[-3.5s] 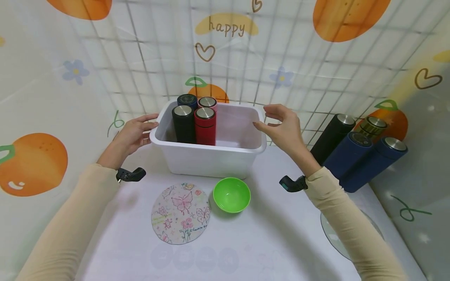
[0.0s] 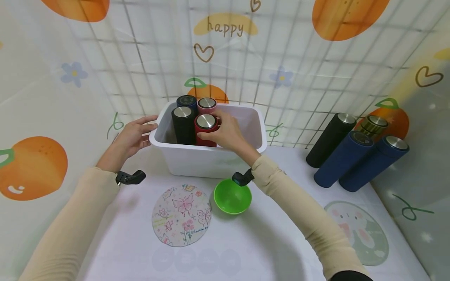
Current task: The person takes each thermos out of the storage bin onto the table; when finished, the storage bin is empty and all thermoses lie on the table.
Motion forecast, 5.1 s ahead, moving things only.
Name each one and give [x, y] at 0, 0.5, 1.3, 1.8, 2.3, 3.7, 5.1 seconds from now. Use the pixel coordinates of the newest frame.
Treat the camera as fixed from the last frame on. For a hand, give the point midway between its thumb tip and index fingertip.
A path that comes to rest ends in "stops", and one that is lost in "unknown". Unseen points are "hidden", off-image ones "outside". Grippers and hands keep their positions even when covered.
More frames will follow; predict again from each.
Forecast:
red thermos: [206, 133] [210, 133] [216, 131] [220, 126] [229, 123] [283, 102] [307, 119]
right hand: [200, 125] [206, 125] [212, 119] [219, 115] [231, 109] [292, 87] [314, 102]

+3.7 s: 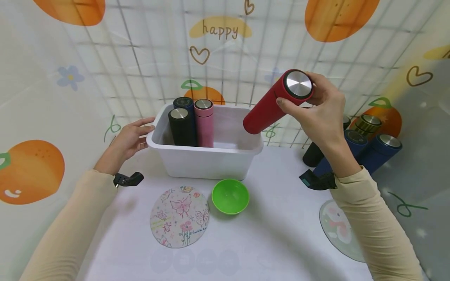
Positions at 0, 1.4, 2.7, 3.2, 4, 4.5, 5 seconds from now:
red thermos: [276, 102] [292, 117] [294, 134] [295, 134] [294, 134] [290, 131] [290, 131]
right hand: [286, 87] [309, 102] [302, 118] [303, 116] [307, 112] [308, 99] [296, 93]

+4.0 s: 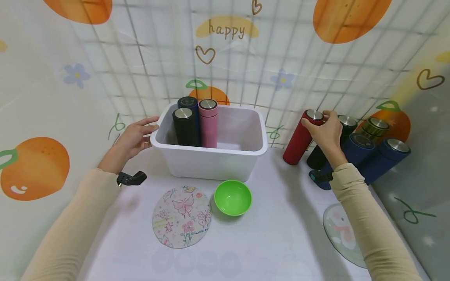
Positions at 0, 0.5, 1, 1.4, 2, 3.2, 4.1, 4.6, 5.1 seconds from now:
right hand: [313, 114] [314, 101] [302, 95] [281, 96] [261, 94] [243, 92] [217, 103] [207, 107] [205, 110]

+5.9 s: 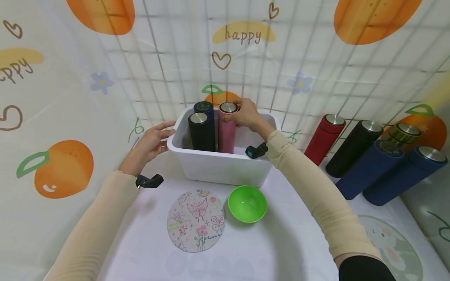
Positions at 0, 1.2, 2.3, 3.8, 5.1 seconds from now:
pink thermos: [227, 129] [241, 114] [280, 100] [336, 116] [333, 151]
right hand: [224, 112] [243, 99] [289, 87] [354, 101] [344, 133]

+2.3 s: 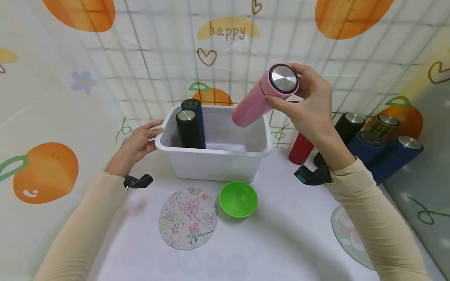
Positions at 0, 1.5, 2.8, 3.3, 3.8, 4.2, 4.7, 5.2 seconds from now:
pink thermos: [263, 96] [317, 110] [317, 145] [313, 153] stops
right hand: [272, 83] [334, 95] [328, 126] [323, 134] [323, 137] [322, 136] [322, 136] [330, 123]

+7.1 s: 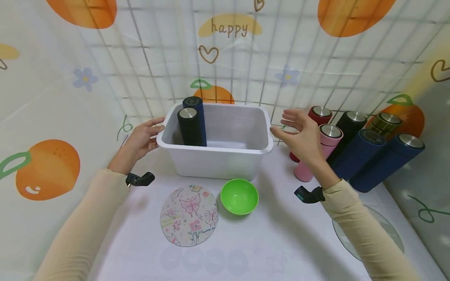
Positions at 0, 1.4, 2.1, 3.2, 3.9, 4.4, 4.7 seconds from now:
right hand: [275, 121] [232, 124] [214, 124] [200, 123] [195, 119] [189, 119] [188, 119]

